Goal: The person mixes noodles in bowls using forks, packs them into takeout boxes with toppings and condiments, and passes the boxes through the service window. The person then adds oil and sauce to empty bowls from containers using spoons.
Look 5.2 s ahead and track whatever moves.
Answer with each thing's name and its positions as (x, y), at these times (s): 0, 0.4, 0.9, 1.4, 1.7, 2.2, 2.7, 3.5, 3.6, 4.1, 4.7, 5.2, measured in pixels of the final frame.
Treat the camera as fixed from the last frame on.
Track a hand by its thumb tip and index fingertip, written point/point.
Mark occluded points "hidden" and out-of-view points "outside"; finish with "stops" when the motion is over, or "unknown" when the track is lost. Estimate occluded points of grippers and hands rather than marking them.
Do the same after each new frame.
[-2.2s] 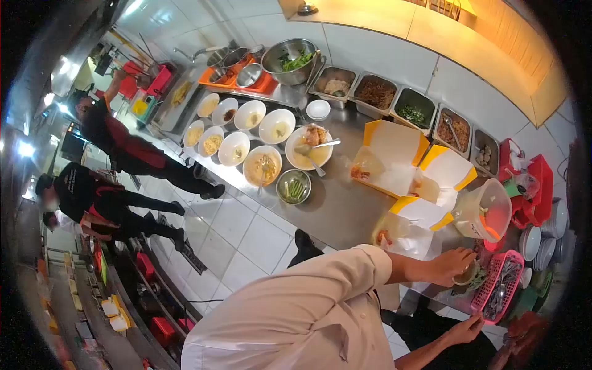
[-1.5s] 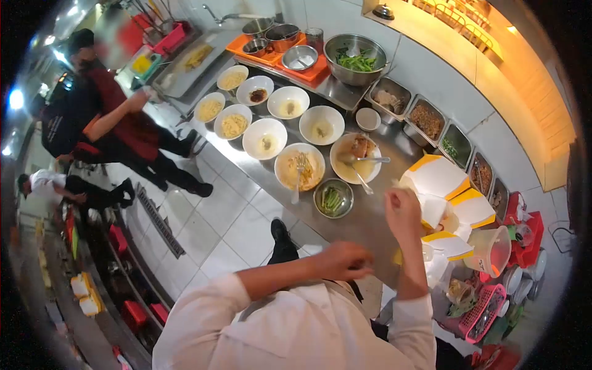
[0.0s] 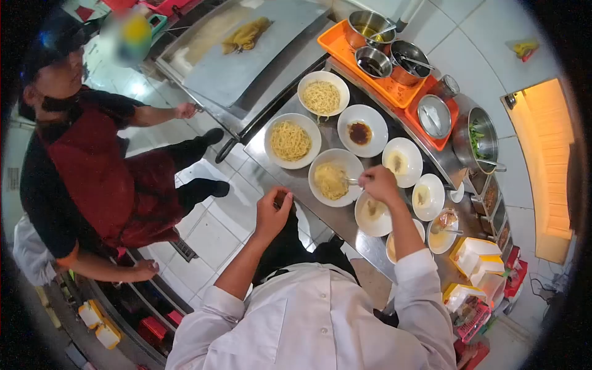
metal fork: (352, 180) (364, 175) (367, 181) (370, 185) (356, 182) (363, 177) (370, 186) (364, 175) (355, 179) (367, 180) (368, 184) (377, 195)
left hand: (290, 194)/(289, 193) (299, 192)/(300, 189) (295, 194)/(298, 190) (296, 196)/(299, 191) (300, 195)/(304, 184) (304, 194)/(307, 179) (302, 193)/(306, 178) (299, 192)/(304, 177) (300, 191)/(305, 176) (297, 191)/(301, 177) (301, 190)/(309, 177) (307, 187)/(316, 174)
right hand: (366, 178)/(365, 178) (380, 189)/(379, 186) (383, 191)/(381, 187) (388, 194)/(385, 190) (369, 181)/(368, 179) (378, 189)/(377, 185) (390, 192)/(388, 188) (383, 186)/(384, 187) (367, 182)/(368, 182) (390, 195)/(387, 192) (387, 197)/(385, 193) (379, 194)/(379, 192)

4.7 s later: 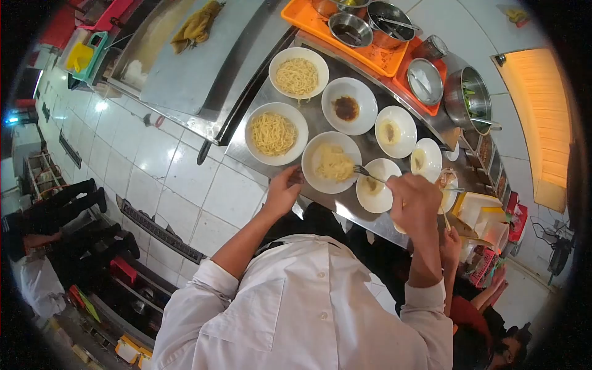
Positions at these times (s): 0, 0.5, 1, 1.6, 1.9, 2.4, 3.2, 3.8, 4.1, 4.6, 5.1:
metal fork: (372, 177) (378, 178) (351, 168) (354, 168) (399, 198) (457, 243) (451, 240) (452, 248) (478, 270) (472, 266) (469, 268)
white noodle bowl: (331, 162) (332, 162) (331, 162) (331, 166) (348, 172) (433, 218) (458, 231) (459, 237) (464, 250) (476, 259) (479, 258)
left hand: (297, 185)/(301, 167) (303, 180)/(308, 163) (307, 161)/(308, 161) (302, 161)/(298, 153) (319, 149)/(314, 139) (431, 201)/(428, 202) (461, 219)/(455, 217) (461, 221)/(458, 222) (468, 235)/(463, 233) (481, 254)/(478, 247) (480, 256)/(485, 243)
right hand: (393, 187)/(391, 184) (381, 177)/(380, 175) (361, 167)/(363, 159) (356, 171)/(359, 153) (412, 209)/(414, 203) (451, 257)/(453, 250) (471, 258)/(467, 262) (461, 264)/(466, 260) (474, 291)/(477, 280) (471, 272)/(467, 274) (469, 273)/(466, 275)

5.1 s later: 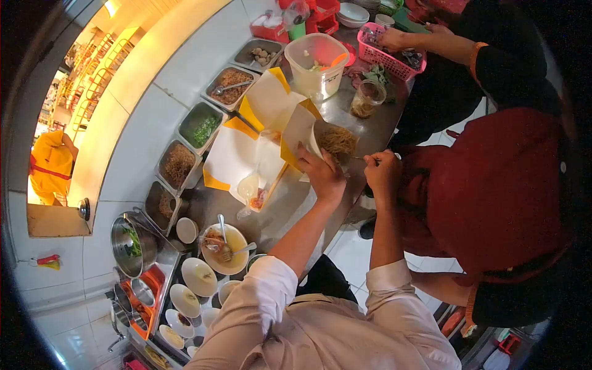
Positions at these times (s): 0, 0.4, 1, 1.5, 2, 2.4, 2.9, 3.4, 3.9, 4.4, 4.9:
metal fork: (356, 158) (359, 160) (360, 148) (251, 273) (175, 346) (165, 341) (163, 339) (170, 332) (166, 342) (204, 308) (219, 299)
white noodle bowl: (331, 146) (321, 142) (288, 195) (212, 314) (210, 344) stops
white noodle bowl: (171, 337) (171, 337) (171, 337) (171, 337) (171, 337) (171, 337) (171, 337) (172, 335) (171, 347) (202, 315) (226, 296)
left hand: (324, 150)/(297, 143) (333, 155)/(300, 132) (268, 210)/(253, 195) (217, 326)/(207, 324) (214, 354)/(216, 349) (215, 351)/(219, 349) (199, 369)/(207, 368) (170, 343)/(175, 343) (168, 357)/(170, 352) (187, 328)/(190, 318) (207, 312)/(210, 301)
right hand: (366, 158)/(371, 160) (372, 159)/(377, 164) (375, 149)/(380, 151) (291, 177)/(287, 182) (176, 344)/(178, 343) (167, 337)/(165, 334) (164, 335)/(166, 335) (169, 332)/(165, 324) (166, 340)/(166, 337) (207, 303)/(207, 303) (227, 292)/(225, 291)

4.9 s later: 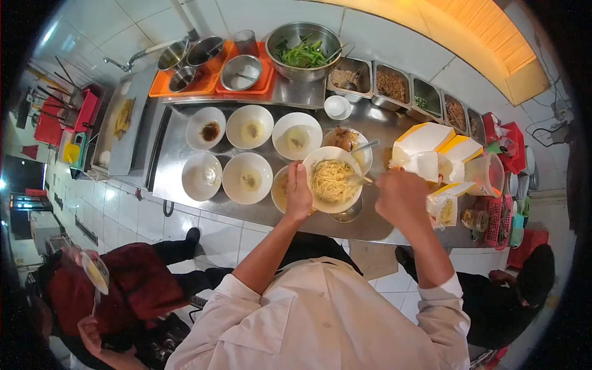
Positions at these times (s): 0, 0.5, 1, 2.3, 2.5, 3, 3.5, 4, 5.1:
metal fork: (364, 180) (355, 183) (365, 183) (415, 186) (405, 179) (415, 189) (396, 192) (393, 191) (409, 191)
white noodle bowl: (331, 179) (329, 175) (331, 176) (370, 177) (369, 175) (370, 179) stops
left hand: (300, 165)/(309, 163) (297, 156)/(306, 156) (303, 154)/(311, 156) (348, 153)/(352, 155) (348, 152)/(353, 154) (347, 154)/(353, 156) (351, 157)/(356, 158) (356, 155)/(361, 158) (357, 149)/(363, 154)
right hand: (387, 189)/(387, 187) (387, 206)/(385, 201) (390, 195)/(388, 194) (433, 202)/(432, 197) (427, 204)/(428, 197) (432, 200)/(430, 197) (406, 199)/(405, 196) (408, 196)/(407, 196) (424, 211)/(422, 209)

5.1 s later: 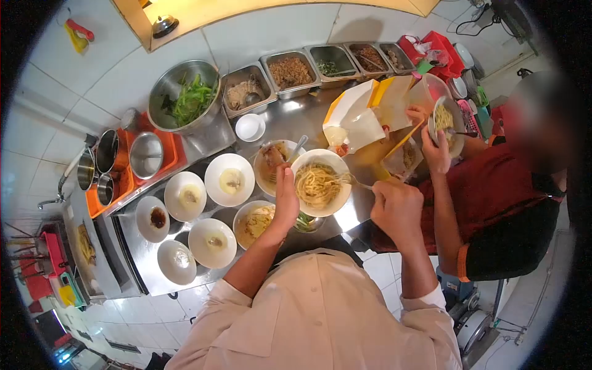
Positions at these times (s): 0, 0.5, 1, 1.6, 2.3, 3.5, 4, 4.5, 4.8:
metal fork: (357, 183) (364, 188) (358, 183) (355, 185) (358, 184) (337, 184) (350, 177) (376, 137) (375, 118)
white noodle bowl: (319, 183) (322, 180) (321, 181) (319, 183) (321, 182) (307, 167) (320, 160) (358, 128) (359, 122)
left hand: (286, 168)/(295, 166) (289, 166)/(298, 163) (286, 168)/(296, 166) (286, 170)/(294, 168) (287, 169)/(297, 167) (274, 162)/(283, 155) (286, 154)/(296, 148) (349, 115)/(336, 115) (357, 114)/(338, 108)
right hand: (382, 194)/(380, 192) (394, 204)/(390, 198) (376, 190)/(374, 186) (368, 190)/(367, 192) (376, 188)/(374, 189) (347, 141)/(349, 137) (353, 142)/(355, 136) (384, 148)/(383, 147) (385, 124)/(385, 124)

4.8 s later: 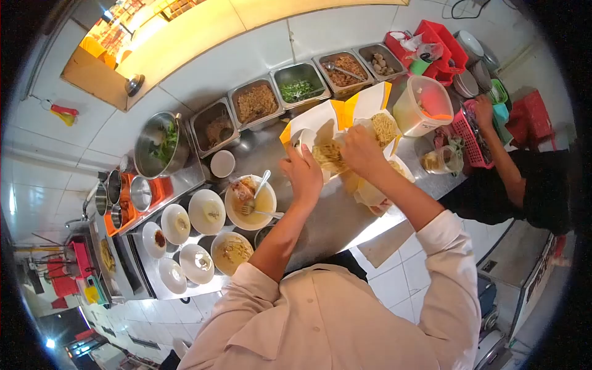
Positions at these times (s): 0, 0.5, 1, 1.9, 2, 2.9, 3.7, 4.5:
metal fork: (337, 146) (337, 136) (372, 148) (264, 297) (261, 290) (279, 205) (275, 203) hidden
white noodle bowl: (312, 155) (319, 154) (309, 186) (239, 322) (229, 319) (133, 255) (137, 252) (162, 244)
left hand: (306, 148)/(290, 142) (297, 154)/(295, 148) (283, 183)/(293, 176) (234, 313)/(241, 301) (225, 314)/(231, 302) (129, 261)/(131, 258) (134, 252)/(137, 253) (304, 165)/(292, 168)
right hand: (349, 151)/(351, 151) (355, 144)/(353, 143) (384, 148)/(382, 146) (283, 293)/(280, 282) (275, 286)/(273, 280) (288, 199)/(292, 198) (285, 201)/(293, 192) (417, 180)/(419, 171)

